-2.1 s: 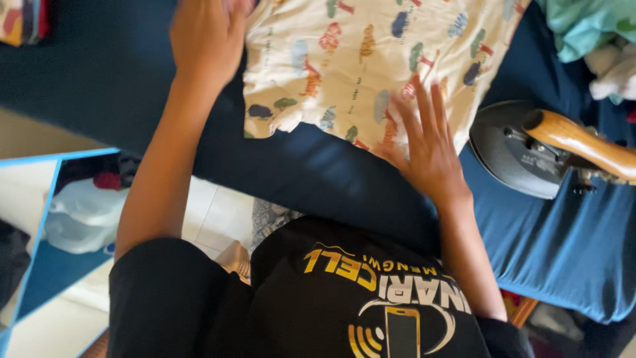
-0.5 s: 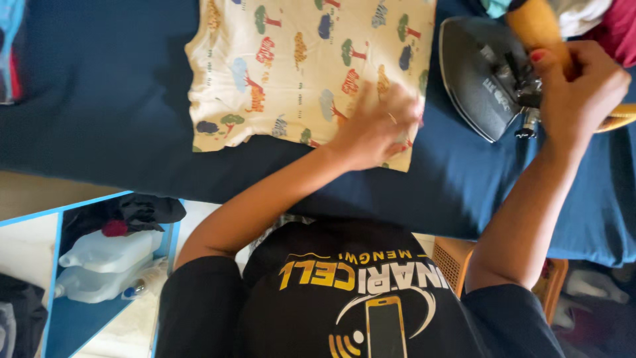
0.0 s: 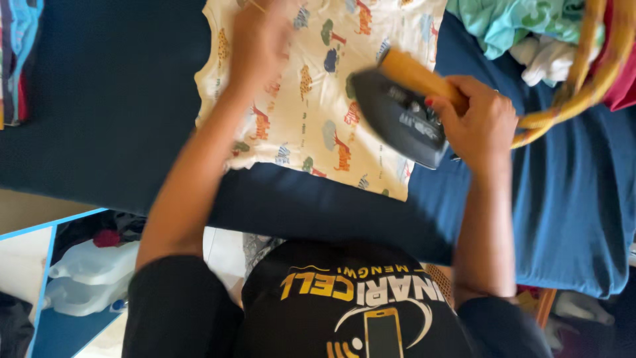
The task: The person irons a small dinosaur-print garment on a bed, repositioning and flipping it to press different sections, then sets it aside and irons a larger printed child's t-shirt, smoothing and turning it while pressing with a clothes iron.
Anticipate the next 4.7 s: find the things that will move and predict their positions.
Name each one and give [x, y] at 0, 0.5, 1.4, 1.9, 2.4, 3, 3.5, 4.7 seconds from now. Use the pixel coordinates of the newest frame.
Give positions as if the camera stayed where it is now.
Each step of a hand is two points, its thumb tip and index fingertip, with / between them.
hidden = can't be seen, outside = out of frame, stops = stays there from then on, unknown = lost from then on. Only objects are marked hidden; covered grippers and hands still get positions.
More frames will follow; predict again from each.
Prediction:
black iron with wooden handle: [409, 111] [435, 52] [347, 30] outside [292, 19] [299, 46] [294, 49] [409, 87]
cream animal-print child's t-shirt: [320, 85] [321, 86] [322, 88] [310, 83] [308, 95] stops
right hand: [434, 98]/[451, 80] [460, 29]/[481, 20] [350, 1]/outside outside unknown

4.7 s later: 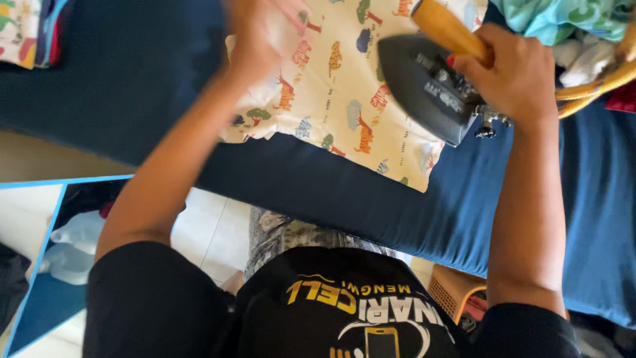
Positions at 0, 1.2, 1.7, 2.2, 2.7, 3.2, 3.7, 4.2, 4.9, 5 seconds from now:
black iron with wooden handle: [437, 85] [420, 138] [384, 135] [367, 127] [333, 117] [306, 85] [316, 80] [314, 106] [340, 122] [365, 138]
cream animal-print child's t-shirt: [348, 72] [353, 65] [341, 70] [342, 57] [347, 49] [351, 63] [352, 67] [347, 62] stops
right hand: [457, 63]/[477, 51] [445, 135]/[454, 114] [403, 123]/[417, 99] [379, 108]/[400, 85] [340, 95]/[359, 72] [299, 55]/[318, 23] [332, 56]/[328, 28] [326, 76]/[301, 56] [356, 110]/[361, 81] [387, 128]/[393, 101]

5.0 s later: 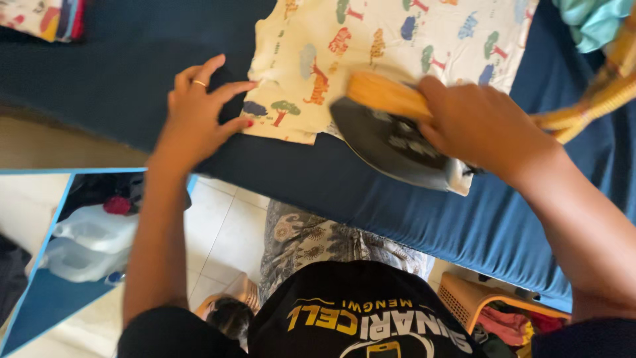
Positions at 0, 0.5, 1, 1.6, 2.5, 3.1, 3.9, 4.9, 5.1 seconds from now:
black iron with wooden handle: [396, 134] [450, 137] [515, 32] [461, 83] [457, 65] [450, 81] [477, 17] [384, 1] outside
left hand: [249, 126]/[251, 88] [331, 63]/outside [286, 30]/outside [280, 29]/[292, 3] [280, 26]/[290, 1] [269, 17]/[290, 6] [280, 20]/[293, 5] [283, 20]/outside [283, 19]/outside
right hand: [421, 124]/[429, 97] [473, 126]/[508, 121] outside [489, 59]/[522, 55] [486, 38]/[526, 48] [475, 65]/[490, 45] outside outside outside

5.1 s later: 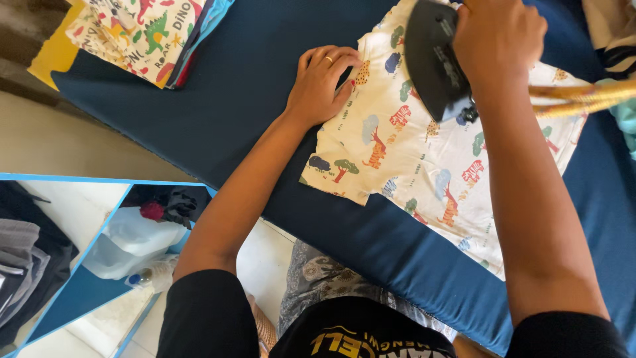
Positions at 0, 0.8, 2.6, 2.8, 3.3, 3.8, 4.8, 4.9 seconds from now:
black iron with wooden handle: [442, 58] [429, 47] [416, 92] [434, 138] [542, 150] [530, 144] [460, 71] [460, 66]
left hand: [350, 84]/[358, 64] [352, 84]/[358, 63] [352, 75]/[352, 59] [355, 94]/[363, 68] [340, 94]/[356, 86] [345, 96]/[359, 76] [347, 89]/[355, 71] [346, 89]/[356, 70]
right hand: [460, 15]/[477, 6] [451, 4]/outside [444, 62]/[450, 51] [469, 115]/[475, 96] [613, 137]/[634, 133] [585, 127]/[601, 116] [501, 39]/[504, 32] [498, 33]/[496, 20]

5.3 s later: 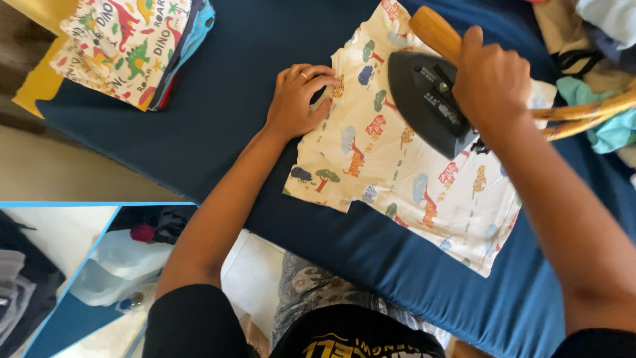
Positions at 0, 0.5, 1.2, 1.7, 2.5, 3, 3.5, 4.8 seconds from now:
black iron with wooden handle: [435, 97] [430, 72] [443, 88] [427, 121] [414, 144] [373, 141] [432, 226] [490, 181]
left hand: [330, 104]/[336, 85] [329, 99]/[335, 81] [328, 102]/[333, 85] [327, 94]/[331, 78] [327, 88]/[306, 101] [309, 64]/[302, 63] [325, 108]/[321, 75] [333, 79]/[340, 64]
right hand: [468, 60]/[478, 50] [460, 42]/[464, 23] [478, 61]/[489, 44] [446, 106]/[440, 74] [443, 128]/[432, 101] [386, 115]/[387, 92] [462, 223]/[454, 196] [532, 161]/[545, 160]

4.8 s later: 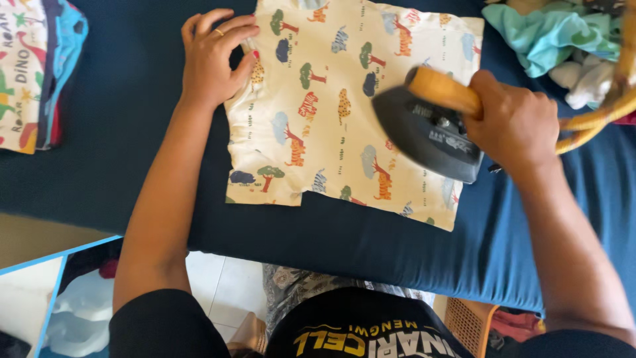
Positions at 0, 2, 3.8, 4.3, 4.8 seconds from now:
black iron with wooden handle: [433, 127] [333, 17] [302, 120] [356, 165] [334, 148]
left hand: [250, 57]/[253, 37] [251, 43]/[254, 26] unknown
right hand: [468, 98]/[480, 94] outside [309, 92]/[289, 58] [375, 146]/[365, 122] [355, 116]/[349, 97]

